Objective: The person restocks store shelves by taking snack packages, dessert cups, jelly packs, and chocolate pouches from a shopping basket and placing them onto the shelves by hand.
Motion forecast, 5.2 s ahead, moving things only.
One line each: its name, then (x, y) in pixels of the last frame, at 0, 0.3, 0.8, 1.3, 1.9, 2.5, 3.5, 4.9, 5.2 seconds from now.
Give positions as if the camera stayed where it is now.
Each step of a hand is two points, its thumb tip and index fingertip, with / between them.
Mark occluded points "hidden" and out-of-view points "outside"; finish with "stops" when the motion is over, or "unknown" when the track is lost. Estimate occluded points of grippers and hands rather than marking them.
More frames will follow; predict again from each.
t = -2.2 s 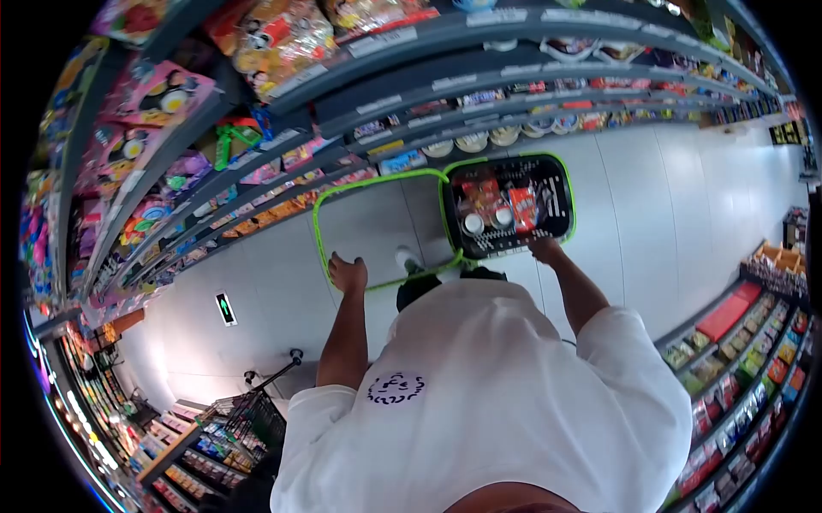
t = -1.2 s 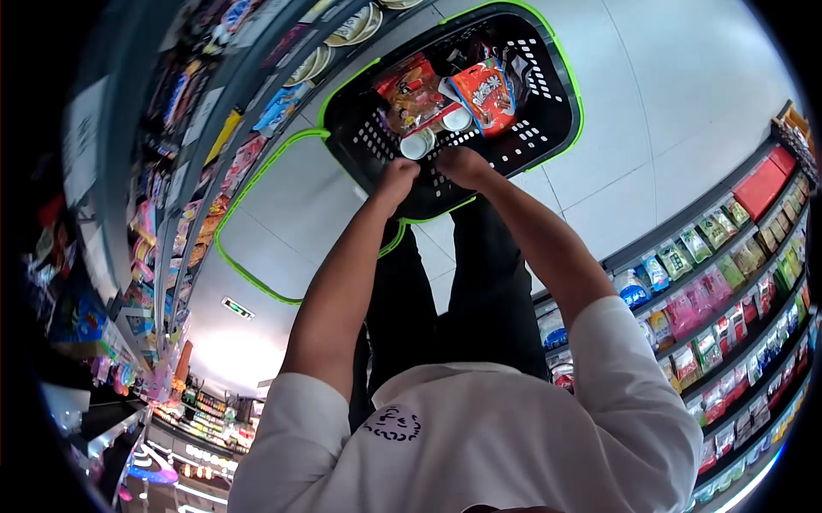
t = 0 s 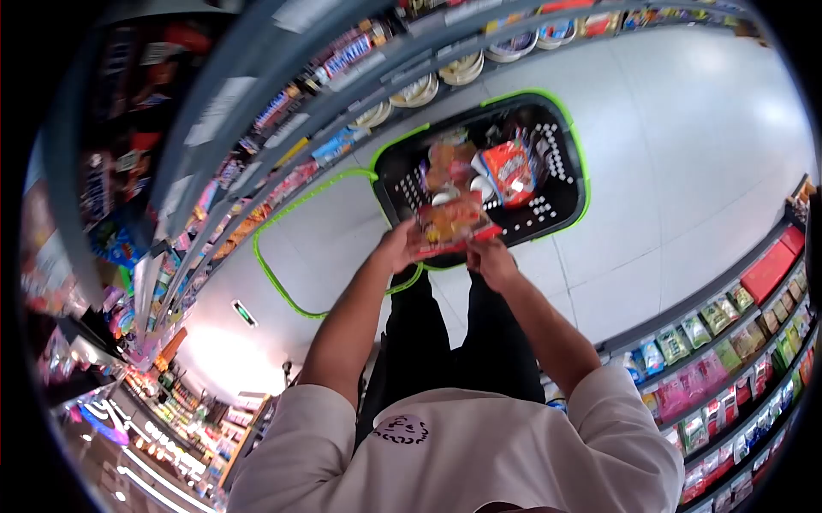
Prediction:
red and clear jelly snack bag: (453, 224) (463, 301) (305, 336) (162, 388) hidden hidden hidden hidden hidden
left hand: (413, 217)/(429, 226) (431, 296)/(472, 288) (258, 408)/(242, 361) (143, 445)/(127, 426) unknown
right hand: (469, 237)/(472, 248) (478, 341)/(481, 343) (404, 456)/(395, 416) (194, 501)/(140, 436) unknown

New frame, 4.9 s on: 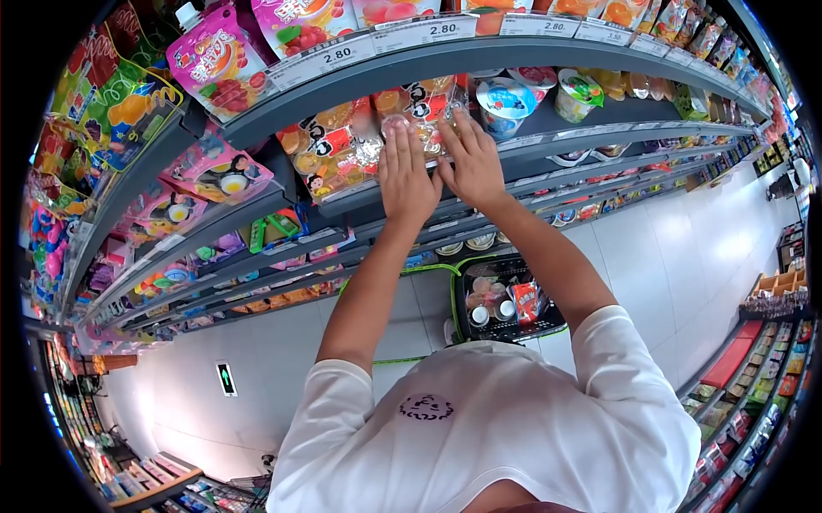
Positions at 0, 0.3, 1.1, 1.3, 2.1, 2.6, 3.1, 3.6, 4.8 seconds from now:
green dessert cup: (480, 314) (480, 314) (480, 314) (480, 314) (480, 314) (480, 314) (483, 310) (496, 303) (563, 246)
blue dessert cup: (506, 309) (506, 309) (506, 309) (506, 309) (506, 309) (506, 309) (514, 303) (523, 296) (610, 241)
right hand: (443, 158)/(445, 122) (443, 159)/(444, 123) (521, 280)/(520, 257) (552, 309)/(548, 294) (564, 327)/(560, 320) (516, 318)/(512, 314) (499, 306)/(492, 297) (530, 301)/(534, 283) (623, 277)/(604, 233)

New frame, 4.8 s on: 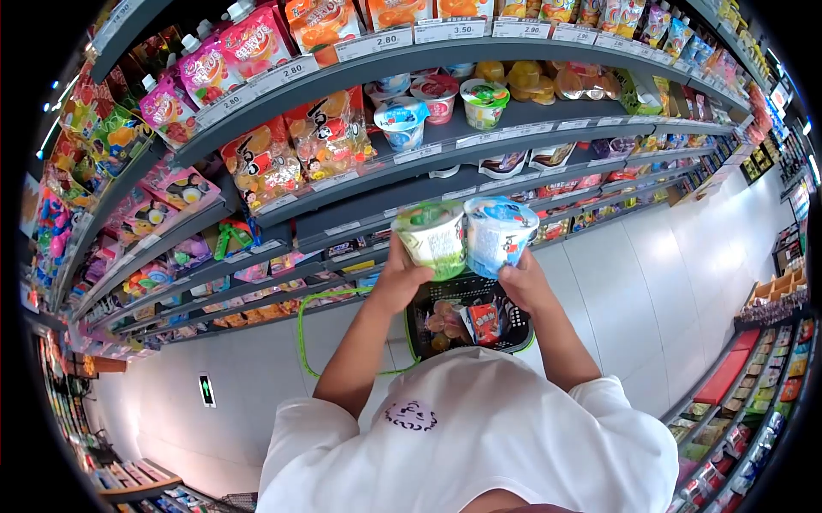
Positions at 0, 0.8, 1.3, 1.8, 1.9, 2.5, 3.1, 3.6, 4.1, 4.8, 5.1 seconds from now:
green dessert cup: (432, 240) (421, 148) (403, 110) (396, 104) (397, 102) (397, 102) (397, 101) (397, 101) (397, 104) hidden hidden
blue dessert cup: (497, 235) (492, 155) (468, 103) (466, 85) (466, 79) (443, 80) (439, 80) (437, 82) (437, 82) hidden hidden
left hand: (432, 271)/(412, 211) (442, 166)/(389, 131) (426, 112)/(375, 90) (417, 111)/(365, 94) (417, 110)/(364, 90) unknown
right hand: (503, 269)/(494, 229) (489, 182)/(489, 156) (457, 128)/(475, 98) (452, 102)/(466, 83) (453, 91)/(465, 80) (418, 79)/(447, 64) (436, 96)/(459, 75) (448, 93)/(455, 94) (469, 236)/(465, 227) (528, 349)/(526, 349) (518, 348)/(517, 349)

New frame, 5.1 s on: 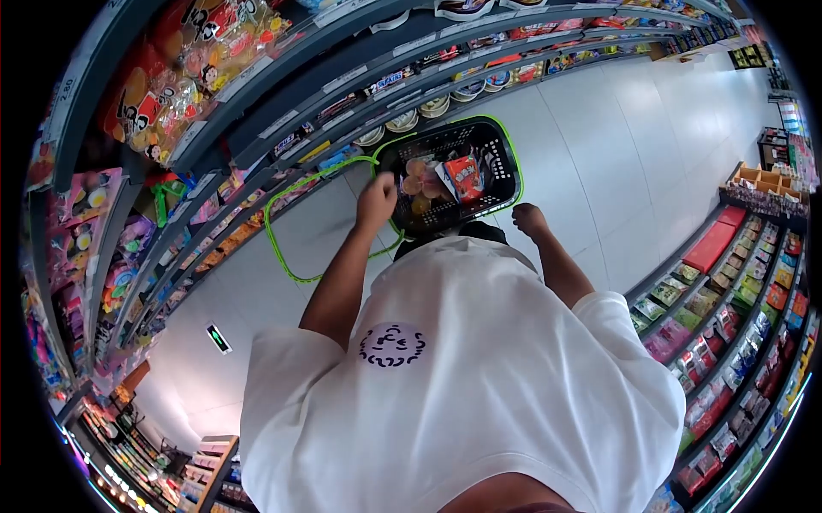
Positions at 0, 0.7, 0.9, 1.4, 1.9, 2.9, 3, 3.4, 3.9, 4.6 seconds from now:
left hand: (392, 189)/(389, 179) (386, 235)/(383, 234) (394, 228)/(393, 229) (462, 206)/(456, 208) (522, 184)/(514, 183) (432, 191)/(427, 195) (429, 190)/(424, 194) (425, 184)/(421, 188) (417, 186)/(418, 188) (413, 188)/(411, 190)
right hand: (513, 212)/(511, 211) (474, 203)/(479, 201) (478, 202)/(481, 199) (514, 188)/(512, 190) (512, 169)/(511, 173) (475, 186)/(475, 187) (469, 190)/(467, 193) (457, 194)/(455, 197) stops

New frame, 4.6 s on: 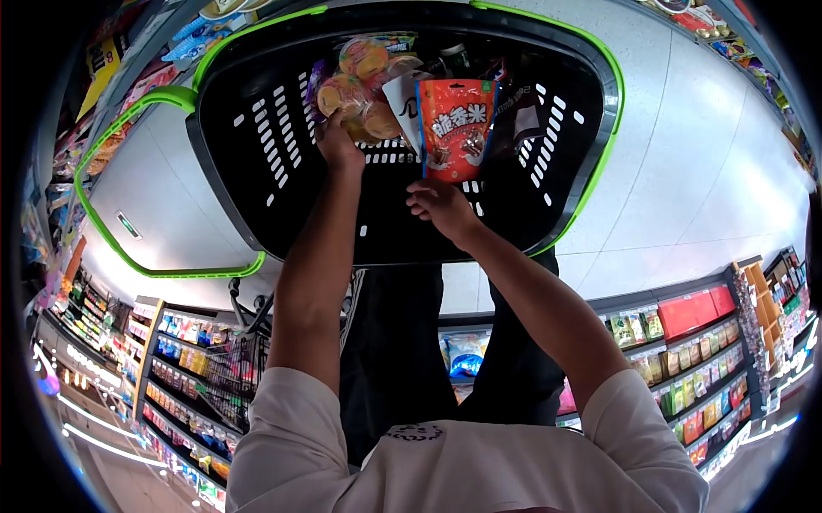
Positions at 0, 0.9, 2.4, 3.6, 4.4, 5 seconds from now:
six-pack of orange jelly cups: (363, 90) (388, 105) outside hidden hidden hidden
left hand: (333, 111)/(334, 108) (398, 128)/(366, 112) outside unknown
right hand: (417, 193)/(409, 190) (423, 232)/(418, 223) unknown

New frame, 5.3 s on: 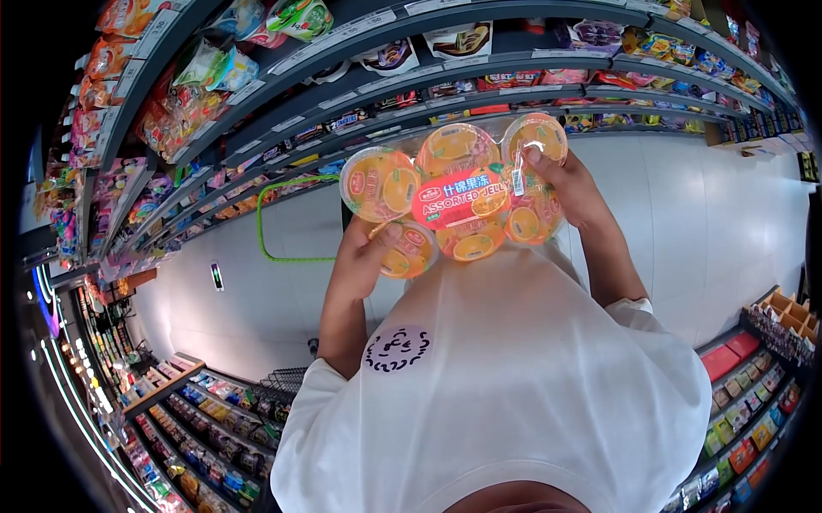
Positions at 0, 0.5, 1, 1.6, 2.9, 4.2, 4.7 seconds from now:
six-pack of orange jelly cups: (459, 195) (454, 192) (449, 193) (452, 195) (424, 217) outside outside
left hand: (396, 224)/(394, 194) (391, 220)/(387, 192) (389, 228)/(381, 197) (393, 228)/(388, 196) (361, 269)/(366, 215) outside outside
right hand: (530, 150)/(523, 141) (530, 146)/(519, 136) (527, 143)/(514, 135) (526, 150)/(512, 146) (502, 165)/(497, 157) (647, 24)/outside outside

